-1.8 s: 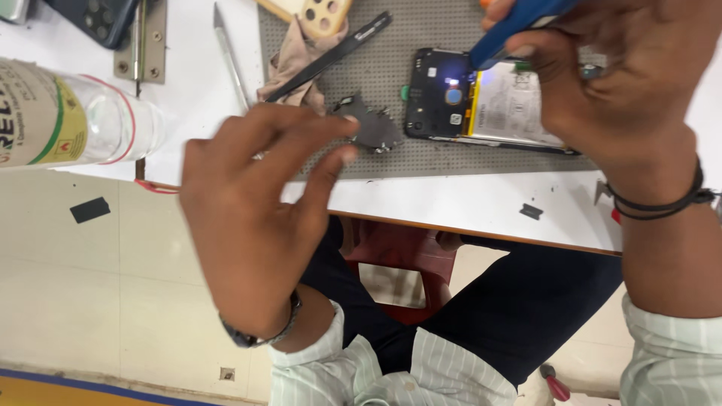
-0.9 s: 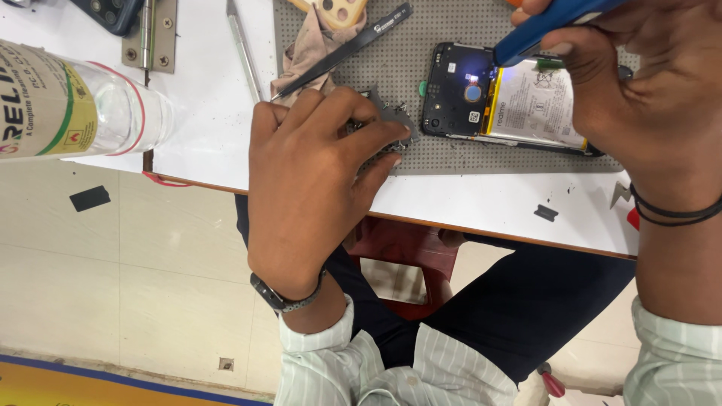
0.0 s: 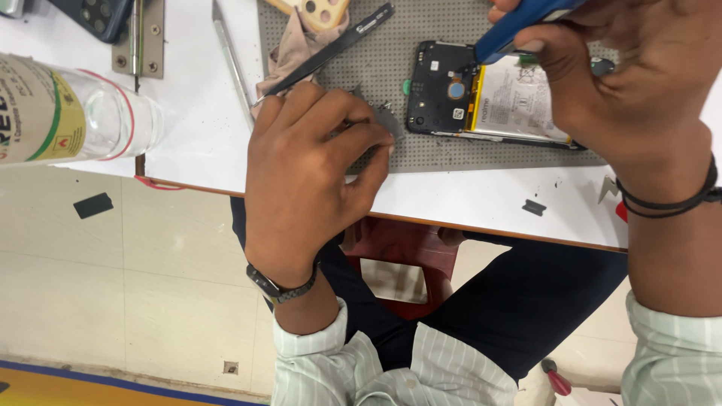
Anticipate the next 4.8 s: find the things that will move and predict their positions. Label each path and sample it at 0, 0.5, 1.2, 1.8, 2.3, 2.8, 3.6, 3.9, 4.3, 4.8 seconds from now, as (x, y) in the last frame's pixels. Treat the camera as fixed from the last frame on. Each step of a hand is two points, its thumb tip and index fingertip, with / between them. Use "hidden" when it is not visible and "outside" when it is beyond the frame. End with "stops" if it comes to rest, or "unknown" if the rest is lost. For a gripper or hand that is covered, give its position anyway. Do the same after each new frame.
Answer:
blue electric screwdriver: hidden hidden (516, 15) (606, 16) (581, 70) (579, 86) (579, 94) (584, 107) (579, 99) (542, 94)
left hand: (385, 146)/(381, 140) (383, 147)/(381, 136) (380, 140)/(368, 141) (414, 88)/(403, 89) (433, 112)/(420, 107) (430, 114)/(419, 107) (427, 116)/(417, 109) (427, 117)/(424, 109) (418, 121)/(422, 111) (411, 136)/(410, 123)

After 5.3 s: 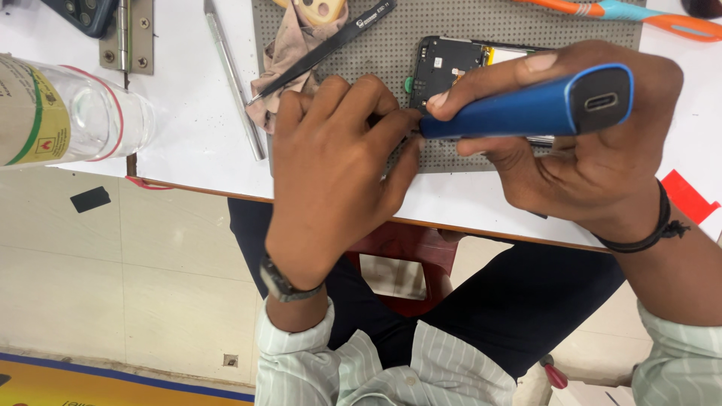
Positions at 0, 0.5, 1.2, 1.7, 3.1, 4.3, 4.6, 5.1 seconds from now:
blue electric screwdriver: (530, 109) (510, 84) (526, 85) (531, 81) (517, 85) (528, 64) (537, 71) (563, 71)
left hand: (419, 136)/(414, 112) (377, 166)/(383, 131) (346, 123)/(348, 106) (349, 126)/(345, 116) (369, 92)/(361, 91) (330, 80)/(313, 81) (377, 114)/(359, 114) (410, 117)/(401, 113)
right hand: (456, 135)/(516, 72) (457, 119)/(516, 45) (478, 124)/(520, 45) (478, 120)/(521, 34) (479, 103)/(520, 30) (472, 116)/(551, 29) (466, 115)/(517, 30) (512, 103)/(570, 18)

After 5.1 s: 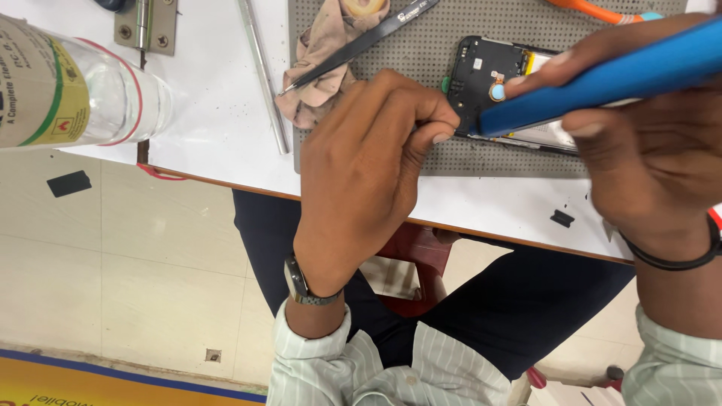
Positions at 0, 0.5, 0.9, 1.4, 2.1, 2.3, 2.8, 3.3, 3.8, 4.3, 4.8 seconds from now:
blue electric screwdriver: (609, 81) (598, 84) (586, 107) (584, 93) (580, 134) (582, 141) (590, 128) (585, 118) (589, 127) (590, 131) (599, 158)
left hand: (446, 118)/(438, 114) (453, 118)/(438, 120) (452, 121)/(438, 124) (455, 125)/(441, 124) (455, 125)/(441, 130) (455, 125)/(444, 127) (446, 119)/(441, 118) (441, 119)/(436, 120) (440, 120)/(433, 120) (441, 120)/(435, 120) (452, 121)/(444, 120)
right hand: (549, 110)/(626, 28) (512, 124)/(616, 22) (488, 137)/(576, 77) (510, 124)/(564, 57) (505, 139)/(528, 114) (539, 154)/(519, 140) (540, 121)/(550, 140) (636, 138)/(620, 119) (619, 157)/(640, 120) (614, 151)/(626, 113) (609, 151)/(606, 147)

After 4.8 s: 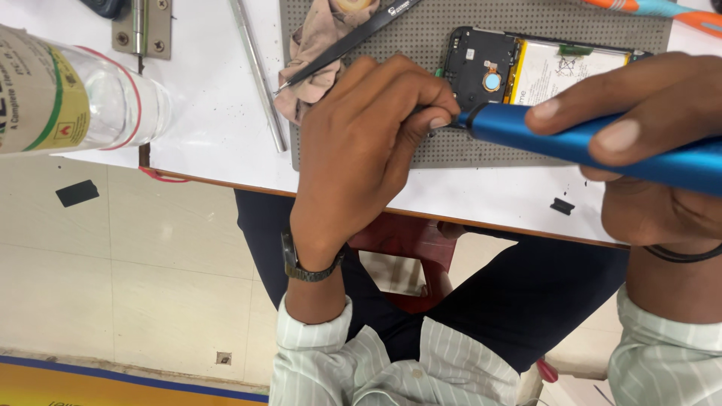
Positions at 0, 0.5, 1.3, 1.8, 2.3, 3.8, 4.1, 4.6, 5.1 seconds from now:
blue electric screwdriver: (596, 142) (606, 47) (591, 37) (543, 23) (557, 11) (549, 6) (539, 13) outside (550, 1)
left hand: (447, 112)/(438, 111) (450, 71)/(449, 67) (436, 81)/(448, 73) (437, 77)/(447, 62) (394, 49)/(404, 37) (417, 60)/(411, 53) (430, 78)/(420, 56) (419, 165)/(403, 105) (417, 150)/(411, 114)
right hand: (605, 134)/(603, 130) (567, 48)/(578, 50) (535, 51)/(567, 18) (523, 60)/outside (499, 66)/(518, 20) (493, 60)/outside (491, 79)/outside (542, 26)/outside (500, 56)/outside

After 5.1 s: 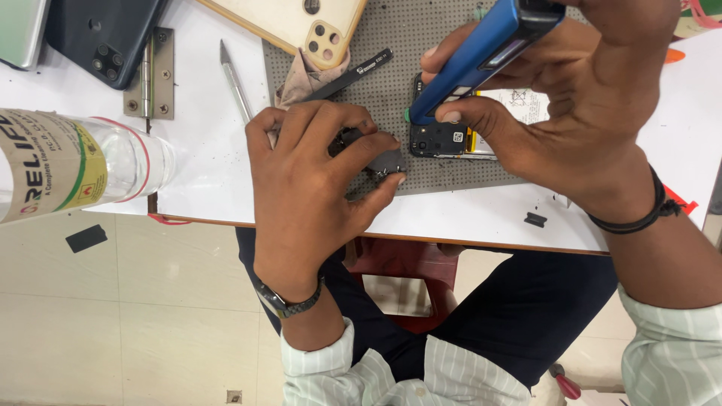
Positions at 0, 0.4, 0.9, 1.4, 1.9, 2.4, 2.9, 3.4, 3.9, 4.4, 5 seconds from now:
blue electric screwdriver: (483, 56) (499, 54) (499, 55) (496, 57) (498, 55) (496, 57) (493, 58) (495, 58) (502, 56) (555, 63) (554, 104)
dark flat magnet piece holding screws: (372, 155) (373, 154) (370, 156) (347, 129) (335, 121) (340, 120) (338, 120) (337, 119) (321, 112) stops
left hand: (398, 179)/(387, 149) (395, 209)/(383, 163) (392, 184)/(384, 161) (373, 130)/(356, 102) (333, 144)/(339, 135) (343, 134)/(348, 138) (336, 141)/(338, 145) (342, 138)/(341, 140) (314, 133)/(313, 141) (406, 131)/(398, 124) (401, 141)/(389, 135)
right hand: (455, 97)/outside (466, 89)/outside (464, 91)/(502, 8) (458, 94)/(479, 27) (449, 91)/(479, 67) (449, 96)/(468, 69) (470, 91)/(501, 49) (472, 96)/(478, 78) (506, 100)/(490, 95) (568, 102)/(533, 106) (532, 130)/(555, 65)

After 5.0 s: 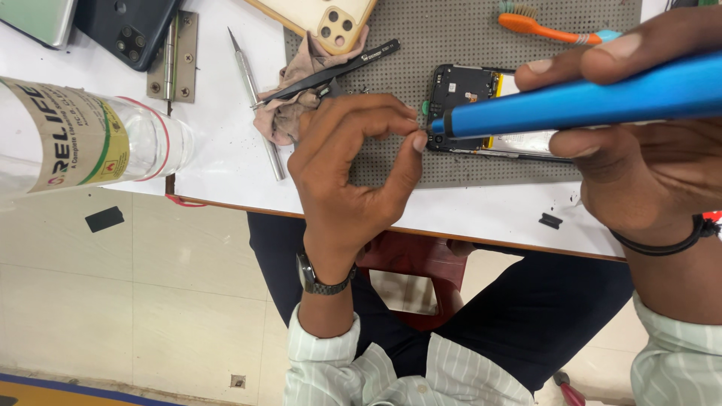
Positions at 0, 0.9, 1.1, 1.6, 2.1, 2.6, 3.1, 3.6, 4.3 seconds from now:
blue electric screwdriver: (581, 101) (580, 110) (569, 184) (553, 166) (550, 47) (545, 54) (548, 56) (563, 60) (545, 57)
left hand: (419, 134)/(407, 127) (430, 125)/(410, 119) (434, 132)/(423, 123) (449, 130)/(445, 118) (471, 104)/(473, 86) (463, 112)/(470, 96) (467, 127)/(467, 111) (478, 122)/(470, 110) (462, 117)/(467, 105)
right hand: (556, 127)/(585, 60) (524, 137)/(517, 96) (669, 200)/(492, 155) (596, 160)/(504, 133) (530, 89)/(561, 48) (520, 88)/(590, 16) (539, 81)/(605, 18) (544, 80)/(602, 25) (538, 82)/(594, 19)

